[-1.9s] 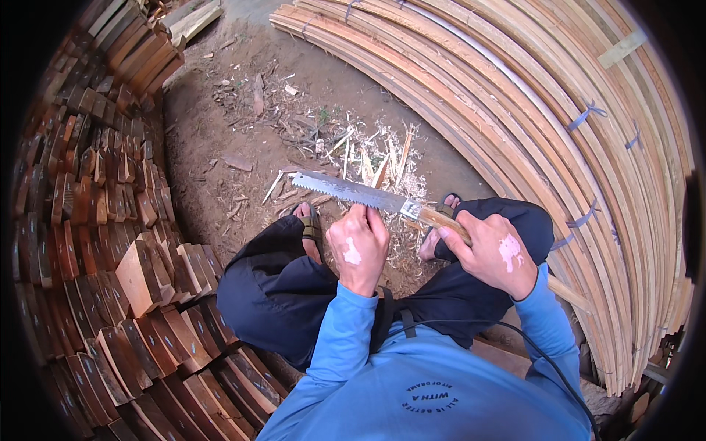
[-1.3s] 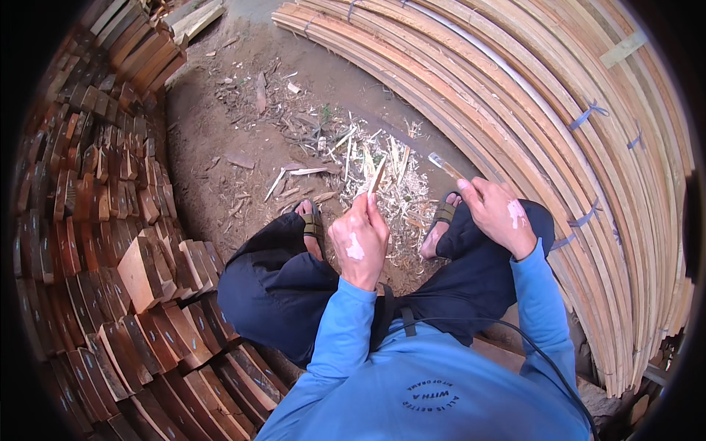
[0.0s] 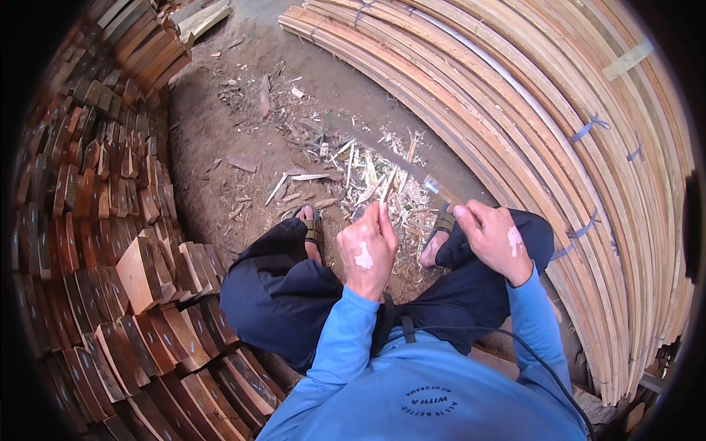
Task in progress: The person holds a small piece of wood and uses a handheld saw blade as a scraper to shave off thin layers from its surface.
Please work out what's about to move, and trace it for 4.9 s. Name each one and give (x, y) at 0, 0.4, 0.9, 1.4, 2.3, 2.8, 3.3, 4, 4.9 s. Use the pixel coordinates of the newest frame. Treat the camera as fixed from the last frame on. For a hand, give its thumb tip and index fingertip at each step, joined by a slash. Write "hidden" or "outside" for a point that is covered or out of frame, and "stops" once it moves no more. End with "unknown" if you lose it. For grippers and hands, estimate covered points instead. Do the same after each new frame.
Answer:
hand saw with long wooden handle: (441, 192) (440, 193) (430, 222) (421, 215) (417, 209) (409, 212) (423, 182) (398, 203) (428, 130)
small pointed piece of wood: (386, 194) (393, 197) (378, 205) (377, 200) (365, 194) (357, 193) (369, 183) (355, 189) (420, 189)
left hand: (381, 208)/(380, 216) (386, 211)/(385, 216) (377, 210)/(376, 220) (380, 209)/(377, 219) (367, 202)/(366, 213) (359, 202)/(359, 211) (367, 197)/(367, 208) (364, 200)/(363, 210) (413, 209)/(429, 213)
right hand: (461, 209)/(474, 224) (452, 210)/(468, 218) (446, 238)/(465, 243) (441, 232)/(461, 237) (436, 220)/(455, 224) (424, 225)/(447, 227) (434, 196)/(454, 206) (415, 208)/(438, 215) (438, 176)/(435, 184)

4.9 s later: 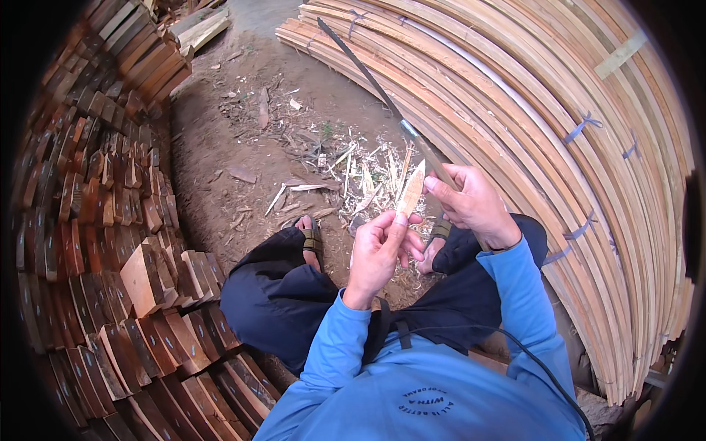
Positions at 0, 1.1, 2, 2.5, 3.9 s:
hand saw with long wooden handle: (415, 139) (405, 155) (418, 147) (444, 155) (435, 200)
small pointed piece of wood: (409, 196) (416, 221) (427, 210) (403, 198) (376, 207)
left hand: (402, 215)/(419, 219) (401, 209)/(409, 210) (428, 229)/(446, 230) (408, 219)/(414, 226) (369, 213)/(387, 226)
right hand: (426, 183)/(424, 191) (419, 207)/(423, 209) (433, 197)/(429, 195) (457, 180)/(462, 206) (451, 211)/(476, 223)

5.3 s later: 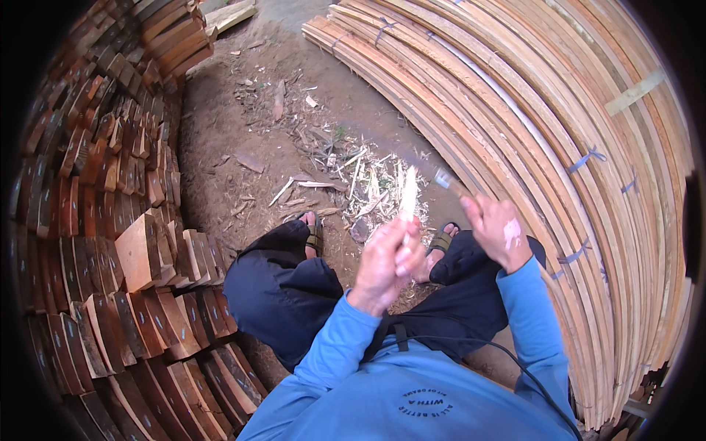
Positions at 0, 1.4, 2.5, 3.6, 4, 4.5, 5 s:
hand saw with long wooden handle: (455, 186) (446, 210) (451, 219) (439, 216) (448, 214) (439, 212) (448, 221)
small pointed piece of wood: (408, 202) (401, 210) hidden hidden (394, 203) (393, 207) (389, 213)
left hand: (401, 216)/(414, 230) (397, 214)/(402, 226) (380, 204)/(387, 217) (380, 210)/(378, 224) (383, 205)/(394, 219) (391, 213)/(397, 226) (384, 217)/(384, 231)
right hand: (464, 200)/(483, 210) (461, 212)/(483, 224) (456, 228)/(463, 243) (443, 228)/(457, 238) (461, 228)/(467, 242) (454, 221)/(473, 231) (460, 233)/(484, 242)

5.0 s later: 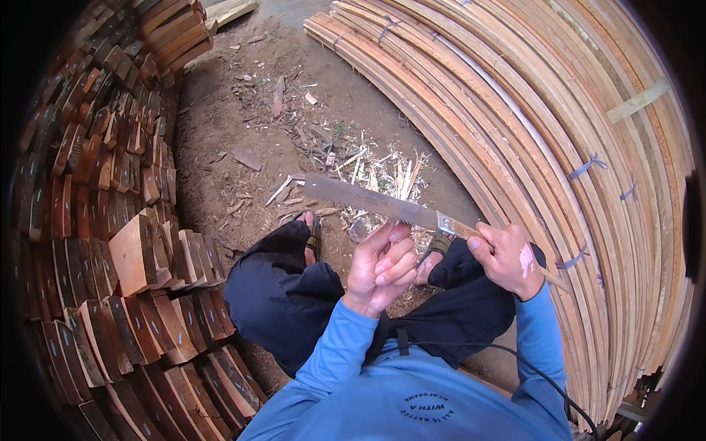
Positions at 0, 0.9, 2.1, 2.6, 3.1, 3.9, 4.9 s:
hand saw with long wooden handle: (455, 227) (445, 222) (458, 171) (464, 187) (449, 215) stops
small pointed piece of wood: (397, 218) (396, 197) (421, 204) (383, 192) (385, 185) (394, 184) (402, 211)
left hand: (391, 222)/(392, 236) (388, 218)/(398, 237) (409, 222)/(421, 243) (386, 209)/(393, 229) (387, 209)/(400, 232) (391, 210)/(405, 233) (387, 213)/(391, 235)
right hand: (467, 240)/(490, 248) (458, 233)/(482, 241) (465, 182)/(482, 199) (476, 199)/(491, 216) (463, 228)/(486, 235) stops

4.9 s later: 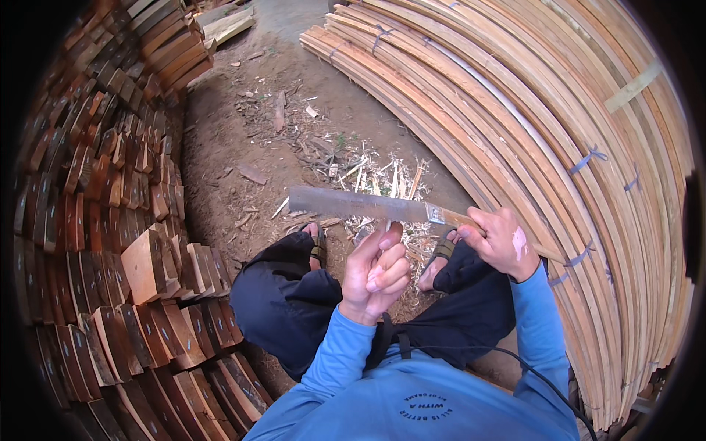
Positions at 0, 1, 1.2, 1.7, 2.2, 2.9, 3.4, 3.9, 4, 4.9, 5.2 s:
hand saw with long wooden handle: (445, 216) (430, 204) (461, 177) (455, 186) (453, 168) (462, 153) (470, 172) (466, 175) (465, 175) (459, 180) (458, 185)
small pointed piece of wood: (392, 218) (379, 211) (385, 206) (402, 210) (434, 229) (416, 210) (403, 203) stops
left hand: (378, 221)/(381, 242) (377, 221)/(377, 236) (376, 221)/(375, 239) (392, 229)/(394, 249) (420, 245)/(406, 270) (411, 231)/(421, 239) (400, 225)/(411, 231) (398, 225)/(408, 231) (397, 225)/(409, 232) (403, 230)/(407, 235) (394, 224)/(407, 231)
right hand: (457, 229)/(482, 232) (449, 208)/(471, 219) (470, 191)/(488, 208) (460, 204)/(483, 216) (457, 212)/(453, 204) (471, 185)/(467, 206) (482, 197)/(480, 219) (479, 199)/(475, 222) (478, 199)/(475, 222) (474, 204)/(472, 224) (475, 204)/(475, 225)

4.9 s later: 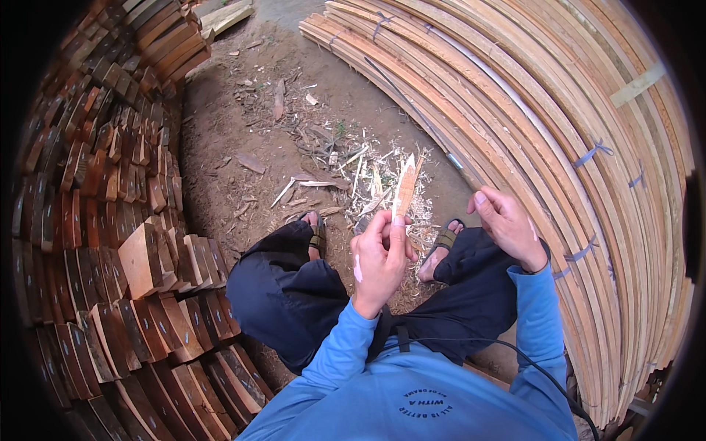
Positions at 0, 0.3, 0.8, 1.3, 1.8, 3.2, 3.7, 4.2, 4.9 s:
hand saw with long wooden handle: (461, 170) (461, 174) (447, 192) (438, 226) (428, 212) (426, 202) (431, 201) (429, 199) (479, 140)
small pointed piece of wood: (404, 192) (399, 193) (402, 199) (381, 203) (375, 194) (376, 190) (381, 186) (380, 182) (334, 177)
left hand: (403, 221)/(407, 226) (393, 214)/(407, 222) (393, 215)/(408, 230) (375, 223)/(387, 233) (372, 216)/(376, 230) (370, 212)/(373, 225) (367, 209)/(368, 226) (365, 204)/(364, 220) (330, 202)/(340, 227)
right hand: (476, 195)/(474, 215) (478, 195)/(477, 216) (465, 209)/(480, 222) (454, 241)/(486, 240) (440, 227)/(470, 225) (432, 215)/(455, 207) (435, 213)/(457, 206) (433, 210)/(453, 204) (486, 151)/(494, 168)

